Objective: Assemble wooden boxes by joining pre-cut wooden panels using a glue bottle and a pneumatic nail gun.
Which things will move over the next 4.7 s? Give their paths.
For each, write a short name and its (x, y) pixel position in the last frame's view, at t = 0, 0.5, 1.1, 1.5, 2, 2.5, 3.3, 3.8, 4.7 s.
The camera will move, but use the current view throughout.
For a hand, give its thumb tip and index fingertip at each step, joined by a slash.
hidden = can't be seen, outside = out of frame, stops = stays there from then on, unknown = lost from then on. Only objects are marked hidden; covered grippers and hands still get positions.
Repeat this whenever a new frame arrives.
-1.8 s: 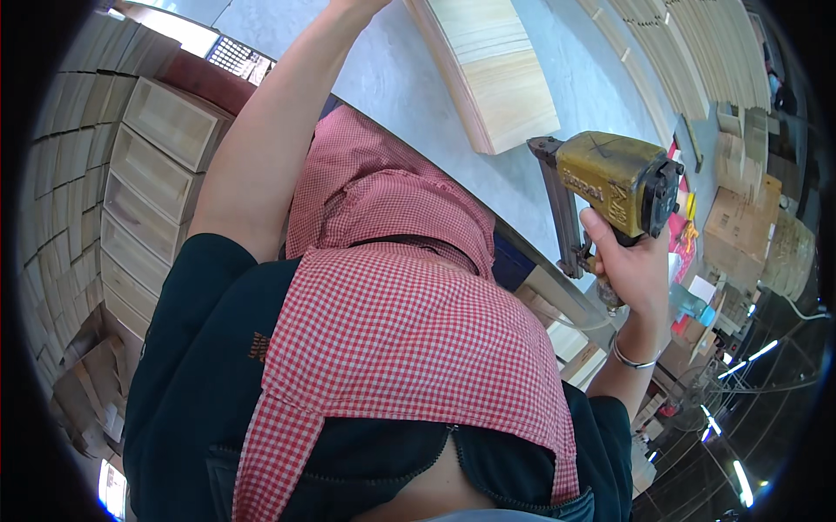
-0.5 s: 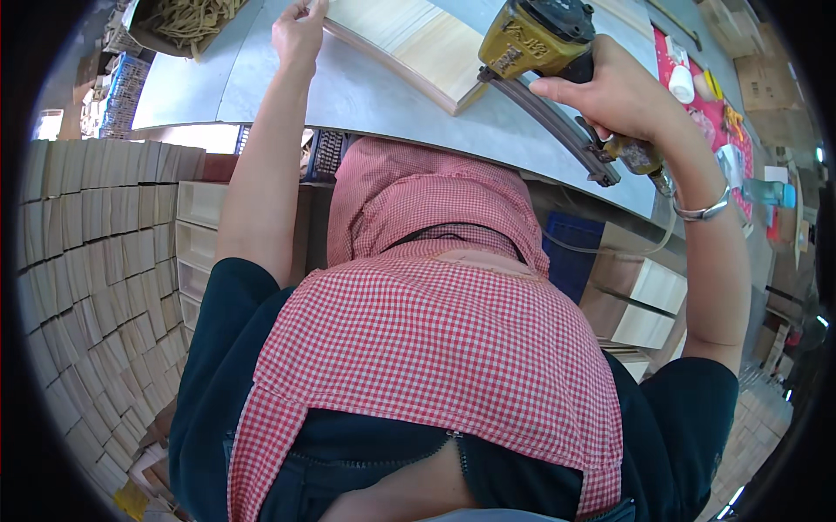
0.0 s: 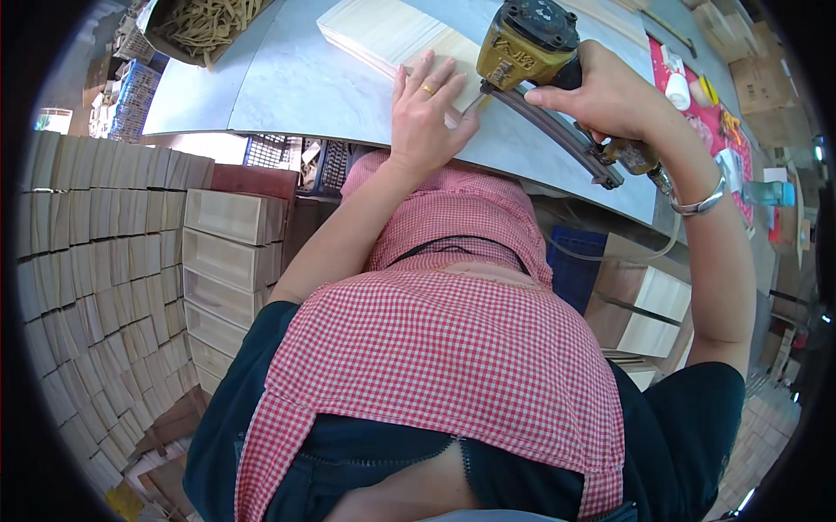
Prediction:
yellow pneumatic nail gun: (545, 72) (545, 69) (557, 74) (612, 97) (604, 70) (593, 61) (584, 63) (584, 67) (563, 73)
wooden box with bottom panel: (402, 52) (405, 51) (415, 54) (411, 53) (436, 80) (435, 81) (474, 66) (476, 70) (512, 57)
left hand: (472, 109)/(466, 80) (473, 108)/(471, 81) (462, 117)/(462, 61) (453, 88)/(465, 35) (506, 85)/(476, 43) (508, 91)/(477, 42) (453, 90)/(441, 49) (459, 97)/(445, 44) (475, 116)/(431, 45)
right hand: (530, 99)/(567, 79) (538, 93)/(564, 82) (541, 100)/(574, 77) (603, 115)/(626, 115) (599, 89)/(619, 96) (592, 84)/(615, 92) (581, 87)/(604, 94) (581, 88)/(599, 102) (573, 118)/(572, 95)

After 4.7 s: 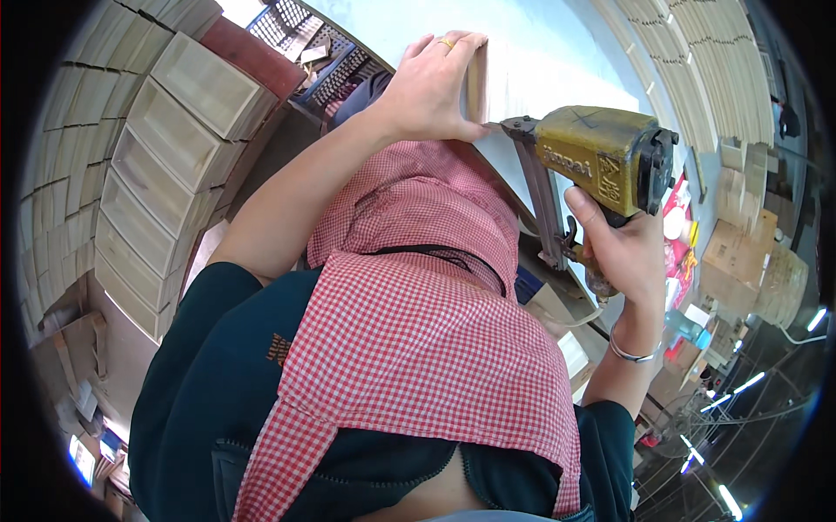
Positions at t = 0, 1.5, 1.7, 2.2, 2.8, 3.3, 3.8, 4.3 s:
yellow pneumatic nail gun: (594, 170) (600, 166) (596, 146) (562, 139) (657, 184) (659, 295) (658, 304) (658, 304)
wooden box with bottom panel: (549, 91) (560, 89) (556, 86) (559, 91) (562, 94) (506, 46) (494, 48) (491, 46)
left hand: (478, 122)/(485, 33) (489, 123)/(495, 21) (488, 124)/(491, 20) (496, 140)/(508, 36) (495, 133)/(486, 30) outside/(385, 22) outside outside
right hand: (569, 198)/(582, 173) (571, 206)/(587, 203) (577, 194)/(595, 181) (578, 172)/(596, 178) (647, 195)/(653, 197) (642, 305)/(657, 304) (657, 201)/(654, 195) (579, 63)/(574, 89)

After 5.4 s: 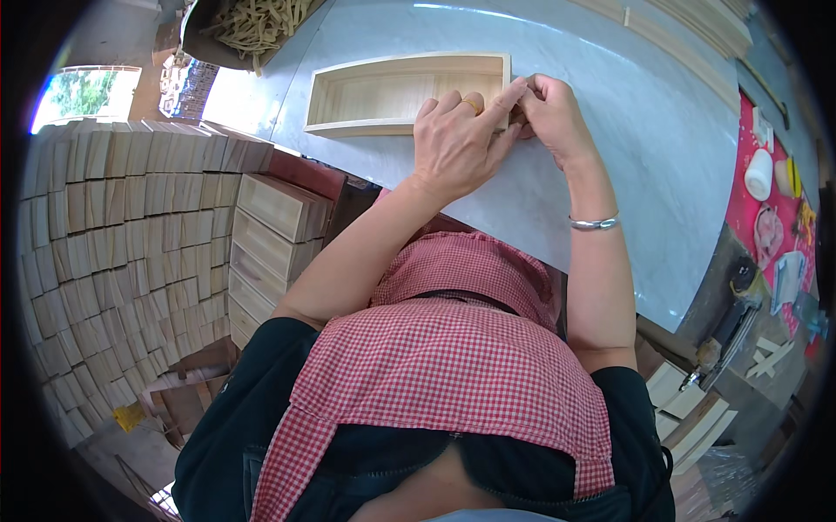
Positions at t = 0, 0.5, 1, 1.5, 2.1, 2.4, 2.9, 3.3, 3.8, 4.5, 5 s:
wooden box with bottom panel: (408, 94) (410, 92) (410, 93) (410, 96) (410, 84) (417, 83) (317, 130) (214, 346) (258, 382) (266, 360) (262, 366)
left hand: (510, 124)/(505, 89) (503, 142)/(511, 84) (503, 140)/(513, 86) (427, 112)/(417, 62) (320, 117)/(321, 114) (330, 116)/(336, 123) (336, 178)/(303, 164) (249, 354)/(249, 351) (278, 396)/(278, 393) (284, 384)/(287, 381) (264, 379)/(264, 377)
right hand: (515, 86)/(520, 106) (518, 87)/(519, 101) (523, 69)/(516, 72) (518, 86)/(521, 86) (520, 103)/(527, 100) (529, 81)/(535, 41) (381, 168)/(386, 148) (368, 196)/(361, 173) (369, 200)/(365, 182) (378, 228)/(371, 206) (514, 105)/(510, 79)

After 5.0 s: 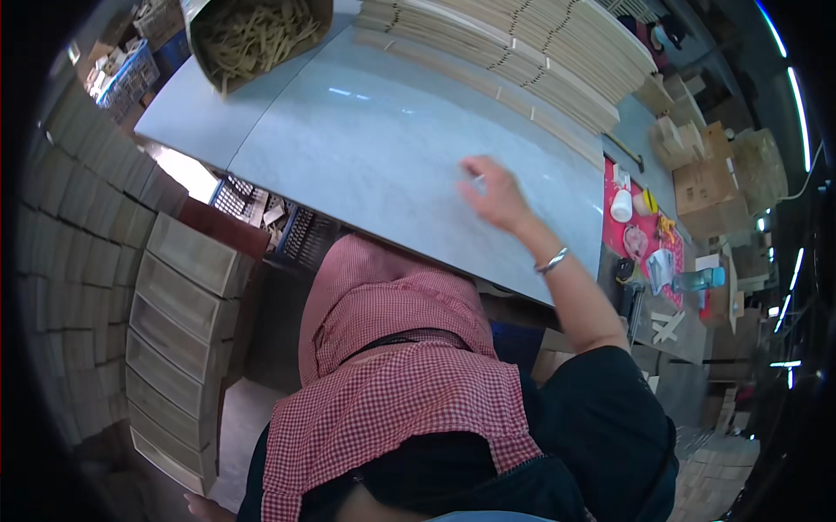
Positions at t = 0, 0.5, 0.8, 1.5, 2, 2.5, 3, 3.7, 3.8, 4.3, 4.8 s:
foldable wooden frame strip: (490, 89) (480, 98) (486, 118) (478, 113) (440, 154) (444, 161) (445, 162) (460, 162) (455, 166) (460, 173) (453, 173)
left hand: (169, 476)/(167, 473) (146, 269)/(129, 250) (340, 83)/(366, 45) (337, 136)/(346, 120) (364, 146)/(364, 129) (384, 144)/(371, 126) (376, 193)/(372, 129) (386, 193)/(379, 134) (385, 191)/(378, 135) (389, 201)/(383, 143) (382, 197)/(374, 140)
right hand: (470, 186)/(469, 166) (579, 157)/(579, 147) (595, 196)/(594, 189) (543, 190)/(538, 163) (447, 182)/(446, 171) (439, 186)/(445, 178) (441, 187)/(444, 178) (401, 191)/(374, 178) (400, 192)/(375, 179) (292, 68)/(280, 65) (362, 61)/(367, 62)

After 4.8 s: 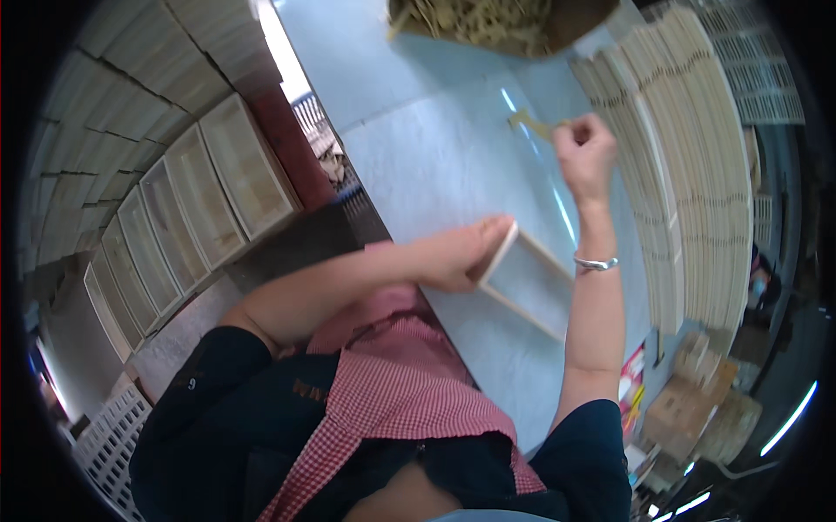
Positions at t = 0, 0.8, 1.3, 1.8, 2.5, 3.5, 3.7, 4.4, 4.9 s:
foldable wooden frame strip: (538, 284) (539, 290) (541, 285) (536, 278) (529, 280) (534, 295) (534, 322) (541, 309) (541, 309)
tan rubber band: (536, 125) (501, 220) (502, 259) (514, 306) (507, 302) (527, 314) (532, 318) (519, 327) (519, 327)
left hand: (473, 278)/(509, 221) (464, 277)/(505, 211) (467, 268)/(508, 212) (455, 271)/(498, 212) (446, 258)/(486, 216) (460, 276)/(474, 245) (458, 238)/(459, 229) (460, 244)/(458, 233) (481, 266)/(485, 248)
right hand: (563, 134)/(566, 140) (511, 237)/(508, 233) (466, 326)/(472, 319) (584, 331)/(605, 307) (583, 305)/(589, 291) (580, 358)/(575, 342) (596, 390)/(588, 372) (621, 371)/(618, 384) (614, 393)/(618, 388)

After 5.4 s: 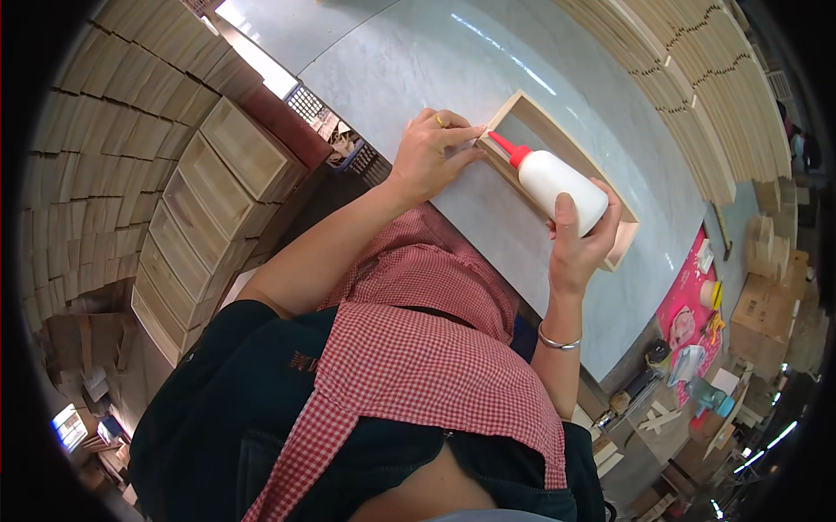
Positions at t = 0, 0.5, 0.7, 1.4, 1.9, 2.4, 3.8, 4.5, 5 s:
white glue bottle with red nozzle: (559, 189) (570, 167) (579, 152) (625, 209) (652, 256) (659, 288) (594, 239) (638, 322) (671, 331)
tan rubber band: (520, 187) (525, 186) (529, 195) (538, 203) (539, 205) (541, 207) (530, 195) (541, 203) (545, 207)
left hand: (475, 152)/(482, 132) (476, 153)/(483, 134) (476, 154)/(482, 135) (473, 153)/(478, 133) (468, 151)/(474, 129) (468, 149)/(472, 128) (475, 151)/(480, 130) (467, 147)/(471, 125) (474, 124)/(478, 127)
right hand: (560, 198)/(590, 183) (568, 167)/(601, 163) (577, 151)/(608, 154) (632, 205)/(647, 217) (661, 255)/(668, 265) (668, 288)/(673, 297) (602, 239)/(620, 239) (652, 325)/(656, 326) (675, 333)/(672, 335)

